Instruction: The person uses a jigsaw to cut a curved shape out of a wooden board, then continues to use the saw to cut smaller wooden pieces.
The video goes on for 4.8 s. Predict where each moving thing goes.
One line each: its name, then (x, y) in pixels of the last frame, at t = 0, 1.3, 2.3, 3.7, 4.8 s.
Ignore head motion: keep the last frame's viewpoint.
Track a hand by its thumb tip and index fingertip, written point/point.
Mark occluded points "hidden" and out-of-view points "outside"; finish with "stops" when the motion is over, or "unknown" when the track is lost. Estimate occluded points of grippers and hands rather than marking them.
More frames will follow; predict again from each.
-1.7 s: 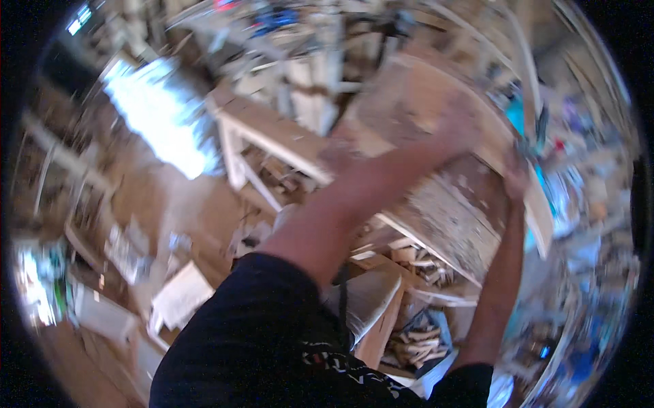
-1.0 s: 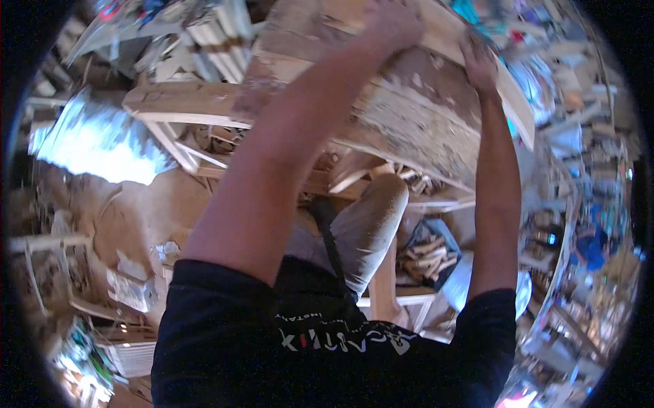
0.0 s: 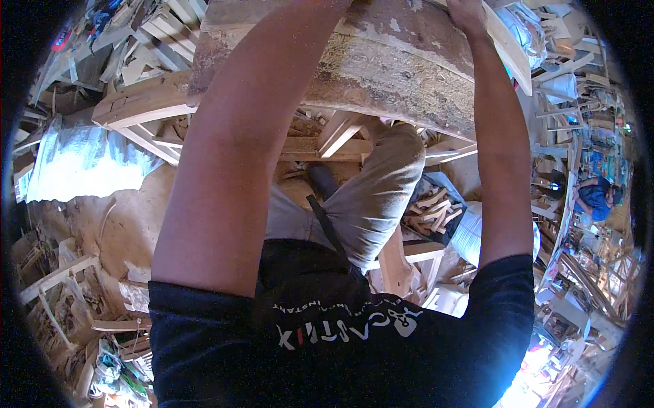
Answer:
curved wooden board: (490, 26) outside (485, 23) (501, 35) (501, 35)
wide wooden board piece: hidden hidden outside (437, 227) (403, 276)
left hand: outside outside outside (179, 45)/(168, 33) (188, 38)/(179, 43)
right hand: outside outside (467, 4)/outside (440, 259)/(437, 250) (478, 215)/(471, 213)

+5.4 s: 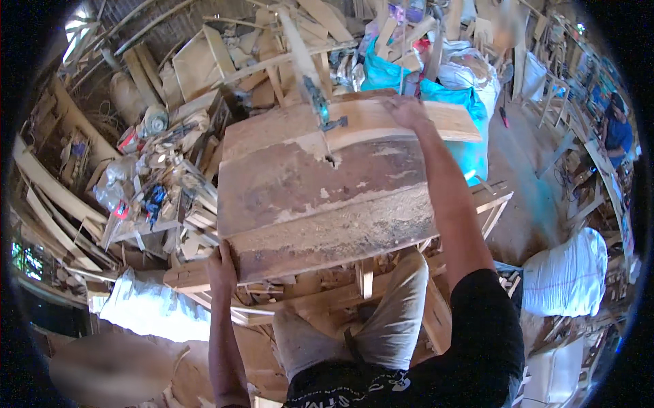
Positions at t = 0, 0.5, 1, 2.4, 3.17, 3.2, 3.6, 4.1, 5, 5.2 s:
curved wooden board: (399, 119) (412, 183) (334, 242) (319, 197) (318, 187) (319, 186) (317, 183) stops
left hand: (223, 241)/(228, 253) (217, 250)/(223, 260) (203, 247)/(192, 235) (243, 165)/(235, 153) (247, 162)/(238, 153) (248, 163)/(239, 152) (245, 163)/(237, 151) (241, 165)/(235, 156) stops
right hand: (383, 107)/(391, 97) (418, 160)/(419, 151) (332, 215)/(334, 187) (380, 180)/(391, 156) (383, 166)/(389, 148) (385, 166)/(390, 147) (383, 158)/(388, 137) (382, 159)/(388, 137) (386, 153)/(389, 136) (385, 153)/(389, 136)

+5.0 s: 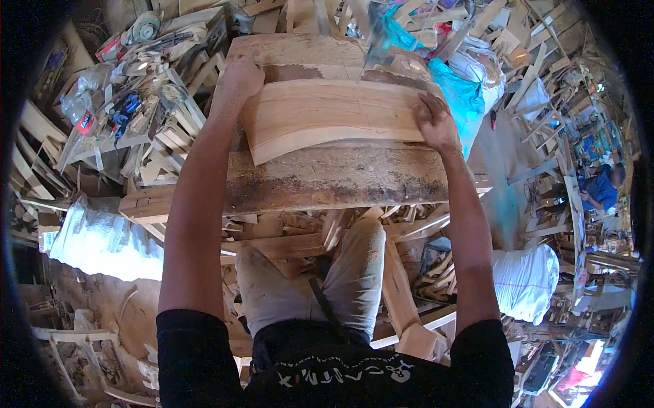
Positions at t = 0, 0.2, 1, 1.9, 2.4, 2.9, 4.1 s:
curved wooden board: (337, 111) (337, 111) (334, 107) (332, 106) (331, 103) (332, 100) (331, 96)
left hand: (258, 69)/(249, 66) (256, 69)/(249, 64) (252, 66)/(245, 66) (254, 65)/(249, 61) (249, 62)/(246, 52) (251, 59)/(243, 59) (248, 55)/(242, 53)
right hand: (417, 109)/(423, 95) (415, 108)/(422, 95) (411, 103)/(420, 91) (412, 98)/(418, 87) (411, 96)/(418, 85) (412, 96)/(418, 85) (409, 92)/(413, 80)

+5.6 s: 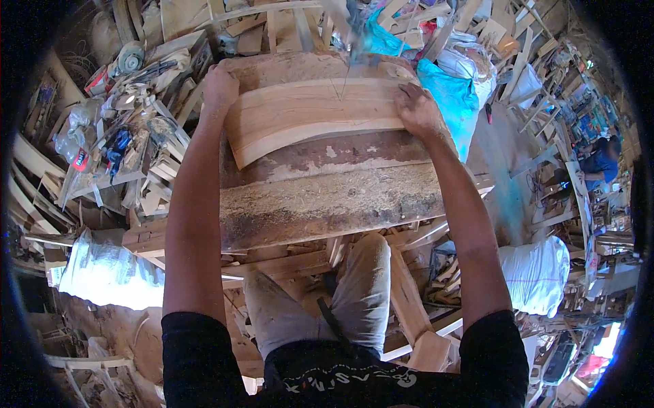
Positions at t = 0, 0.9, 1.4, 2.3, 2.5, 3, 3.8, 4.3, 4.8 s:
curved wooden board: (317, 109) (321, 104) (321, 104) (317, 102) (316, 101) (318, 96) (320, 95) (318, 93) (320, 86)
left hand: (231, 74)/(230, 64) (233, 69)/(233, 58) (234, 71)/(234, 57) (322, 94)/(310, 77) (321, 92)/(308, 75) (321, 92)/(308, 74) (321, 89)/(308, 72) (321, 88)/(308, 70) (333, 85)/(318, 68)
right hand: (400, 97)/(402, 88) (395, 97)/(402, 82) (395, 96)/(402, 80) (390, 92)/(400, 77) (390, 91)/(399, 77) (391, 90)/(399, 77) (391, 87)/(399, 76) (391, 86)/(398, 75) (397, 89)/(399, 75)

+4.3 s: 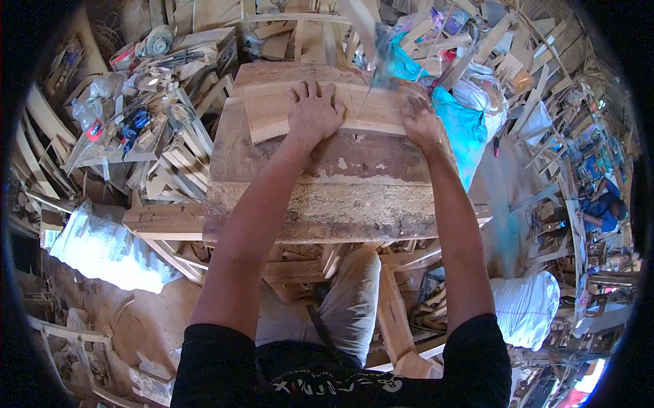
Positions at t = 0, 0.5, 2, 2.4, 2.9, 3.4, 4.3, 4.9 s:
curved wooden board: (335, 106) (337, 100) (335, 100) (337, 99) (333, 97) (273, 95) (252, 101) (246, 135)
short wooden board piece: hidden hidden hidden hidden hidden (400, 112) (507, 322) (428, 385)
left hand: (339, 101)/(328, 83) (350, 100)/(338, 82) (339, 94)/(330, 77) (335, 96)/(327, 80) (331, 94)/(321, 78) (302, 89)/(291, 73) (246, 94)/(241, 76) (233, 128)/(229, 114)
right hand: (404, 108)/(412, 98) (409, 112)/(413, 98) (387, 104)/(385, 91) (387, 111)/(374, 102) (374, 107)/(371, 91) (381, 109)/(397, 92) (467, 292)/(464, 289) (395, 393)/(396, 395)

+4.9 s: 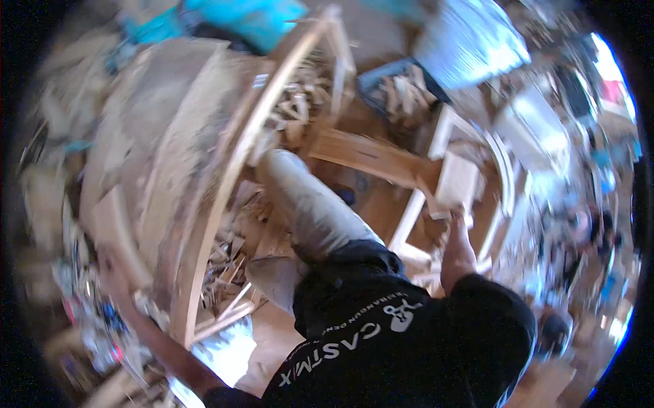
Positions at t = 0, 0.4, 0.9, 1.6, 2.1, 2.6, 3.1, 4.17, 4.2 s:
curved wooden board: (121, 237) (138, 245) (147, 234) (153, 208) (152, 189) (153, 186) (152, 184) (159, 174) (159, 174)
short wooden board piece: (457, 184) (442, 193) (377, 230) stops
left hand: (111, 251)/(103, 246) (122, 258)/(109, 257) (119, 227)/(104, 218) (107, 172)/(99, 170) (109, 160)/(102, 159) (112, 156)/(100, 153) (113, 156)/(104, 156) (116, 154)/(106, 151) (115, 154)/(106, 151)
right hand: (451, 204)/(454, 204) (447, 192)/(452, 190) (413, 148)/(418, 138) (161, 198)/(148, 175) (157, 175)/(141, 157) (157, 176)/(142, 157) (155, 174)/(140, 156) (161, 153)/(143, 145) (161, 153)/(143, 145)

